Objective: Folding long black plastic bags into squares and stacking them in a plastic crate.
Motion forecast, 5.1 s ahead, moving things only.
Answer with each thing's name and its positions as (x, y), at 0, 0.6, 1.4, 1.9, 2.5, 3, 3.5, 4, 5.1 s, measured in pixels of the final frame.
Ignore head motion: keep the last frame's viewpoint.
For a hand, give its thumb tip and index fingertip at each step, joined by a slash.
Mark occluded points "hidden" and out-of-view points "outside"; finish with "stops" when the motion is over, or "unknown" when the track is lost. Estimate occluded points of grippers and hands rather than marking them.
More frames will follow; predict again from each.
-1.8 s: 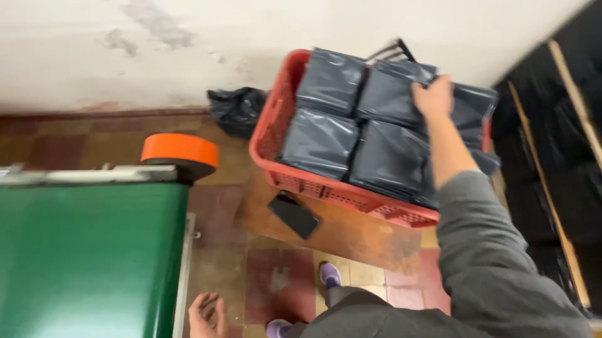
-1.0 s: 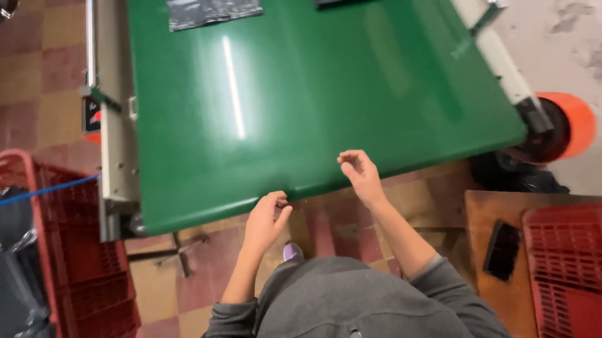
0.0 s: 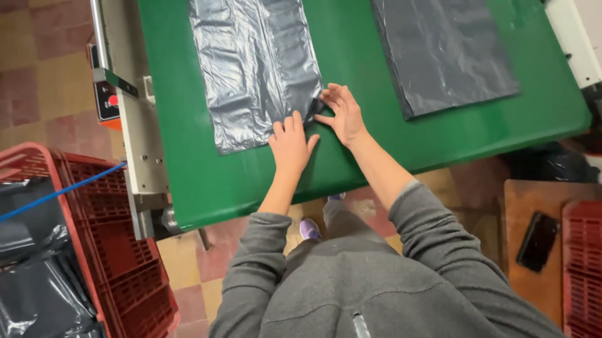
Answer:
black plastic bag: (256, 64) (310, 55) (316, 61) (311, 70) (322, 83) (323, 108) (331, 98) (324, 99) (324, 99)
black plastic bag: (446, 49) (446, 49) (446, 49) (446, 49) (446, 49) (446, 49) (446, 49) (438, 7) (448, 77)
left hand: (318, 139)/(295, 111) (285, 193)/(284, 185) (254, 38)/(241, 34) (239, 69)/(276, 68) (283, 124)/(284, 115) (281, 92)/(299, 104) (359, 91)/(341, 72) (457, 117)/(441, 82) (392, 46)/(388, 44)
right hand: (343, 89)/(330, 86) (383, 162)/(387, 150) (327, 29)/(328, 6) (347, 57)/(344, 48) (327, 123)/(320, 108) (340, 127)/(341, 126) (462, 83)/(469, 76) (490, 73)/(503, 72) (471, 37)/(483, 34)

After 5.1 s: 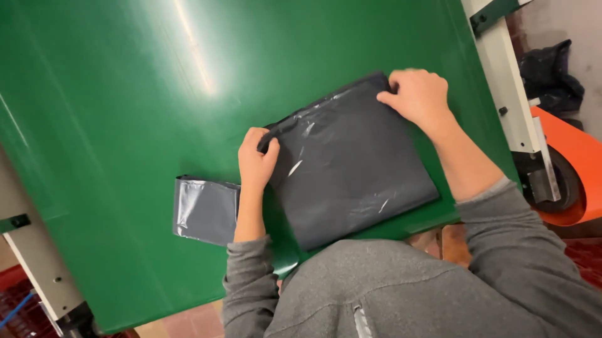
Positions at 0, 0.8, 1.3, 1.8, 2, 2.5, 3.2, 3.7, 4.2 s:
black plastic bag: (207, 210) (207, 210) (207, 210) (207, 210) (207, 210) (207, 210) (217, 214) (265, 262) outside
black plastic bag: (350, 160) (341, 189) (353, 201) (381, 200) (394, 188) (389, 211) (225, 200) (266, 237) outside
left hand: (273, 139)/(268, 136) (247, 197)/(284, 173) (324, 251)/(318, 241) (356, 184)/(360, 204) (371, 187)/(354, 175) (356, 215)/(346, 208) (198, 198)/(177, 187) (255, 244)/(254, 228) outside
right hand: (378, 99)/(394, 92) (396, 196)/(392, 194) (401, 221)/(397, 216) (379, 241)/(372, 227) (408, 210)/(402, 196) (406, 208)/(411, 197) (238, 217)/(252, 186) (271, 288)/(297, 278) outside

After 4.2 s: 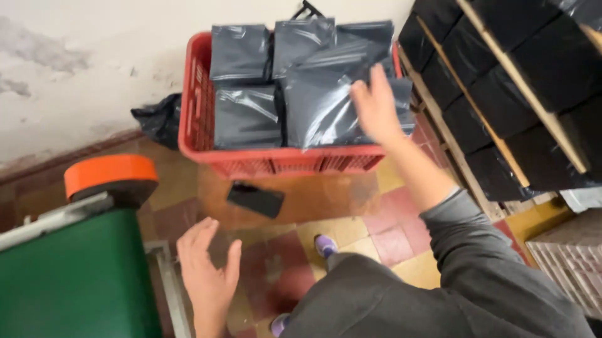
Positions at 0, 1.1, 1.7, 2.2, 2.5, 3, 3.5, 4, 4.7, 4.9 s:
left hand: (237, 241)/(212, 224) outside outside outside outside outside outside outside outside outside
right hand: (357, 84)/(364, 71) outside outside outside outside outside outside outside outside outside

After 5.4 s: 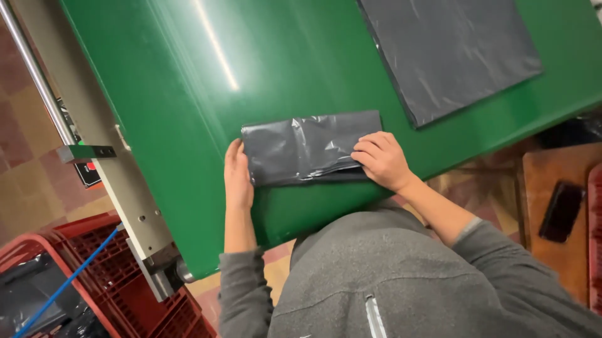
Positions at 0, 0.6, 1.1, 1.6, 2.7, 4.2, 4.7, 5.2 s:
black plastic bag: (313, 148) (343, 165) (362, 142) (352, 141) stops
black plastic bag: (450, 52) (450, 52) (450, 52) outside (480, 43) (523, 84) (521, 78) (380, 134)
left hand: (238, 154)/(242, 138) (331, 213)/(326, 207) (333, 133)/(318, 137) (448, 116)/(447, 90) (394, 19)/(385, 26) (515, 106)/(501, 112) (512, 61)/(499, 50) (353, 136)/(336, 130)
right hand: (362, 158)/(354, 155) (332, 210)/(319, 190) (392, 159)/(387, 159) (479, 102)/(484, 71) outside (499, 136)/(493, 122) (524, 101)/(535, 109) (398, 151)/(400, 127)

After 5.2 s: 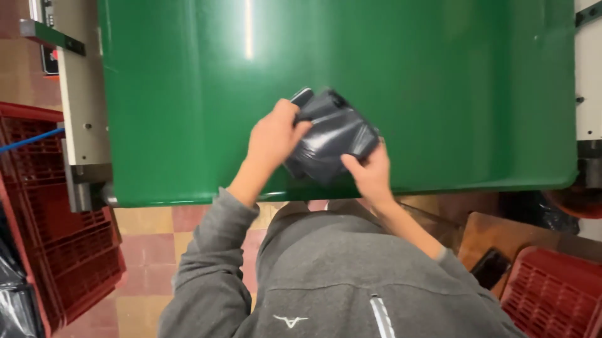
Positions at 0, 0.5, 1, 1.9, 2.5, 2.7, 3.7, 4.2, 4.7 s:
black plastic bag: (315, 146) (334, 125) (401, 200) outside hidden hidden hidden hidden hidden
black plastic bag: (334, 133) (340, 124) (402, 202) outside hidden hidden hidden hidden hidden
black plastic bag: hidden hidden hidden hidden (222, 28) (222, 28) (212, 82) (274, 75) (291, 47)
left hand: (308, 124)/(295, 111) (341, 106)/(327, 86) (390, 185)/(400, 175) (452, 281)/(461, 270) (348, 228)/(348, 210) (302, 183)/(288, 155) (255, 166)/(255, 158) (226, 85)/(225, 77) (231, 2)/(218, 1)
right hand: (345, 156)/(357, 136) (343, 148)/(374, 129) (407, 213)/(438, 194) outside outside (394, 199)/(411, 180) (314, 127)/(305, 119) (358, 97)/(365, 84) outside

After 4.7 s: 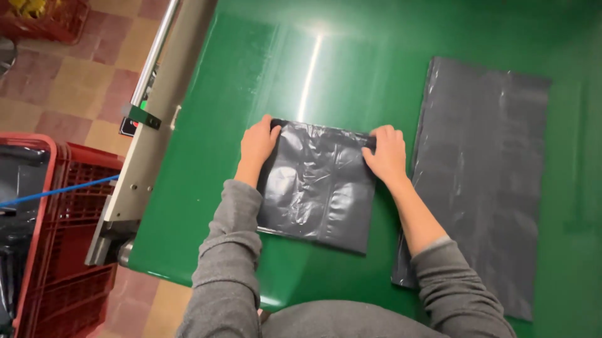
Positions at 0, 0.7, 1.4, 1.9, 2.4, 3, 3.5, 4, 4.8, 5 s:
black plastic bag: (318, 186) (303, 213) (290, 229) (301, 252) (339, 238) (329, 232) stops
black plastic bag: (478, 183) (478, 183) (478, 183) (478, 183) (478, 183) (482, 187) (518, 247) (466, 241) (463, 242) (457, 271)
left hand: (279, 127)/(270, 122) (263, 146)/(301, 157) (253, 223)/(248, 206) (278, 276)/(282, 270) (324, 214)/(310, 210) (432, 305)/(442, 270) (418, 315)/(427, 306) (424, 179)/(417, 169) (442, 208)/(439, 212) (378, 202)/(399, 211)
right hand: (365, 147)/(372, 136) (348, 193)/(350, 191) (337, 252)/(332, 243) (283, 283)/(280, 267) (352, 249)/(348, 243) (497, 279)/(530, 286) outside/(558, 334) (561, 203)/(522, 215) (493, 197)/(499, 183) (506, 274)/(514, 269)

